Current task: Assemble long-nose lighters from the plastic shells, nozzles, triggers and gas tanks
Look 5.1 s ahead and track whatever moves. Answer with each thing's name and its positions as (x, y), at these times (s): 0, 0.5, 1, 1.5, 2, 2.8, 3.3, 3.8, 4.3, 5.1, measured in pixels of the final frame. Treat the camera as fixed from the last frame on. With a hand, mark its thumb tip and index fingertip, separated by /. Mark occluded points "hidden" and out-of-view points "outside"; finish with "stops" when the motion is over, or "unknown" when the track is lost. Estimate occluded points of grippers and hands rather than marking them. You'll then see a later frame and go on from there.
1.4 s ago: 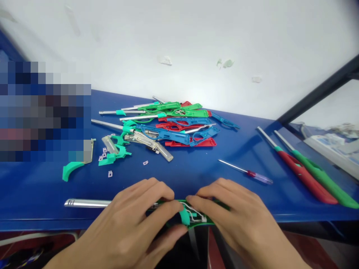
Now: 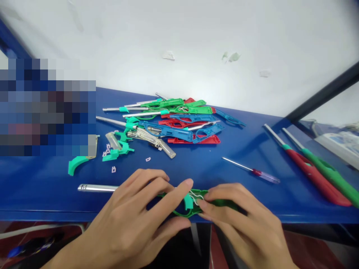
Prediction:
green lighter half-shell with metal nozzle and teal trigger: (185, 202) (185, 198) (176, 193) stops
clear plastic gas tank: (167, 149) (167, 149) (167, 149) (167, 149) (170, 150) (188, 154) (187, 153) (188, 155) (184, 156) (163, 166)
small pale pink plastic clip: (113, 170) (113, 170) (113, 170) (113, 170) (113, 170) hidden hidden hidden hidden (131, 150)
left hand: (180, 209)/(190, 184) (174, 205)/(190, 193) (94, 144)/(114, 125) (64, 128)/(82, 125) (85, 133)/(99, 132) (114, 163)/(119, 170) unknown
right hand: (213, 209)/(201, 212) (215, 211)/(198, 207) (210, 194)/(195, 186) (160, 147)/(159, 143) (177, 151)/(177, 154) (197, 155)/(197, 159) (194, 156)/(196, 159) (193, 157)/(195, 160) (191, 157)/(192, 161) (171, 165)/(170, 170)

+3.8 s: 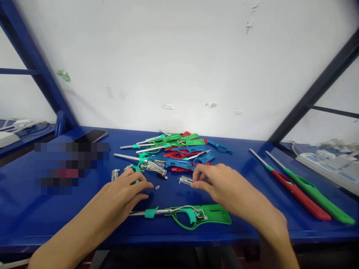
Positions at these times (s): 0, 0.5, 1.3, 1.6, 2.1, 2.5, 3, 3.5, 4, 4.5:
clear plastic gas tank: (189, 182) (186, 183) (171, 191) (169, 190) (168, 175) (159, 176) (156, 179) (159, 176) (159, 176) (168, 176)
small pale pink plastic clip: hidden hidden (150, 180) (146, 174) (145, 171) (144, 173) (142, 174) (144, 172) (146, 173) (142, 172)
left hand: (143, 192)/(151, 187) (143, 197)/(150, 197) (149, 175)/(152, 179) (148, 173)/(152, 173) (144, 170)/(145, 172) (145, 172)/(146, 174) (141, 174)/(137, 168) (137, 175)/(136, 175) (135, 177)/(108, 202) (133, 174)/(101, 209)
right hand: (193, 183)/(195, 185) (191, 182)/(193, 186) (177, 190)/(177, 194) (175, 189)/(175, 192) (172, 175)/(167, 178) (162, 179)/(159, 185) (159, 183)/(155, 189) (162, 180)/(158, 187) (162, 180)/(158, 188) (168, 177)/(163, 183)

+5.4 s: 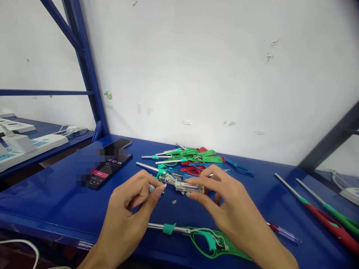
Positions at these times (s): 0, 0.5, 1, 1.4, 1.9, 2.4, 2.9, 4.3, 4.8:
clear plastic gas tank: (190, 188) (184, 191) (176, 194) (170, 196) (169, 196) (172, 193) (175, 193) hidden (167, 193)
small pale pink plastic clip: (164, 186) (167, 186) (161, 191) (156, 193) (155, 193) (159, 190) (160, 189) (145, 191) (150, 184)
left hand: (159, 185)/(131, 213) (160, 191)/(140, 225) (151, 191)/(135, 230) (147, 194)/(133, 234) (146, 194)/(133, 230) (150, 188)/(134, 226) (146, 188)/(152, 189) (127, 186)/(141, 194) (137, 180)/(148, 187)
right hand: (190, 190)/(183, 184) (185, 196)/(177, 192) (180, 203)/(170, 199) (175, 201)/(167, 205) (176, 202)/(169, 210) (177, 199)/(166, 200) (190, 193)/(176, 187) unknown

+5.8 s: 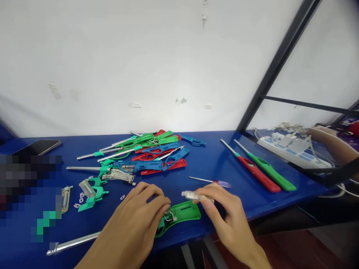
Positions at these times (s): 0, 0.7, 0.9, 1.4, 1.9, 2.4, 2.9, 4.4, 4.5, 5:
green lighter half-shell with metal nozzle and teal trigger: (163, 220) (163, 219) (165, 220) (164, 215) (166, 216) (166, 224) (170, 222) (174, 219) stops
clear plastic gas tank: (198, 197) (193, 209) (194, 209) (193, 207) (196, 207) (195, 207) (195, 207) stops
small pale pink plastic clip: (183, 194) (180, 207) (180, 207) (180, 204) (183, 204) (181, 205) (182, 204) hidden hidden hidden
left hand: (161, 204)/(173, 212) (174, 203)/(178, 218) (177, 202)/(178, 217) (178, 205)/(179, 217) (177, 205)/(180, 217) (169, 201)/(178, 219) (174, 200)/(177, 221) (160, 211)/(165, 223) (159, 212)/(163, 223) (164, 209)/(170, 219)
right hand: (202, 195)/(194, 198) (197, 209)/(193, 217) (198, 207)/(193, 215) (198, 205)/(193, 213) (199, 205)/(195, 213) (198, 205)/(196, 214) (199, 204)/(196, 213) (199, 203)/(195, 209) stops

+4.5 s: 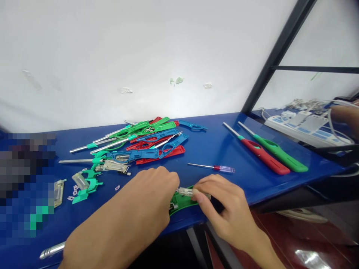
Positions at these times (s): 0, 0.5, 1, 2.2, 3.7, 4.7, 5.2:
green lighter half-shell with metal nozzle and teal trigger: (171, 206) (173, 205) (168, 204) (160, 205) (162, 207) stops
clear plastic gas tank: (190, 193) (190, 192) (189, 190) (185, 191) (183, 193) stops
small pale pink plastic clip: hidden hidden (176, 187) (174, 188) (173, 189) stops
left hand: (155, 201)/(159, 211) (159, 198)/(167, 207) (152, 214)/(170, 201) (160, 191)/(171, 195) (159, 195)/(171, 200) (158, 197)/(169, 204) (156, 200)/(169, 204)
right hand: (195, 191)/(191, 197) (195, 190)/(191, 197) (195, 190)/(190, 195) (192, 194)/(180, 189) (191, 195)/(178, 192) (191, 198)/(178, 193) (188, 197)/(176, 191)

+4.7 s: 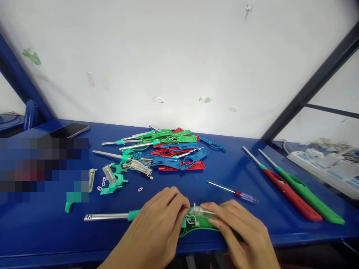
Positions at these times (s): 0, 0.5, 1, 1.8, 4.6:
green lighter half-shell with metal nozzle and teal trigger: (183, 222) (182, 221) (179, 216) (179, 216) hidden
left hand: (179, 208)/(189, 219) (177, 211)/(188, 219) (167, 216)/(184, 204) (169, 222)/(177, 209) (108, 208)/(86, 165)

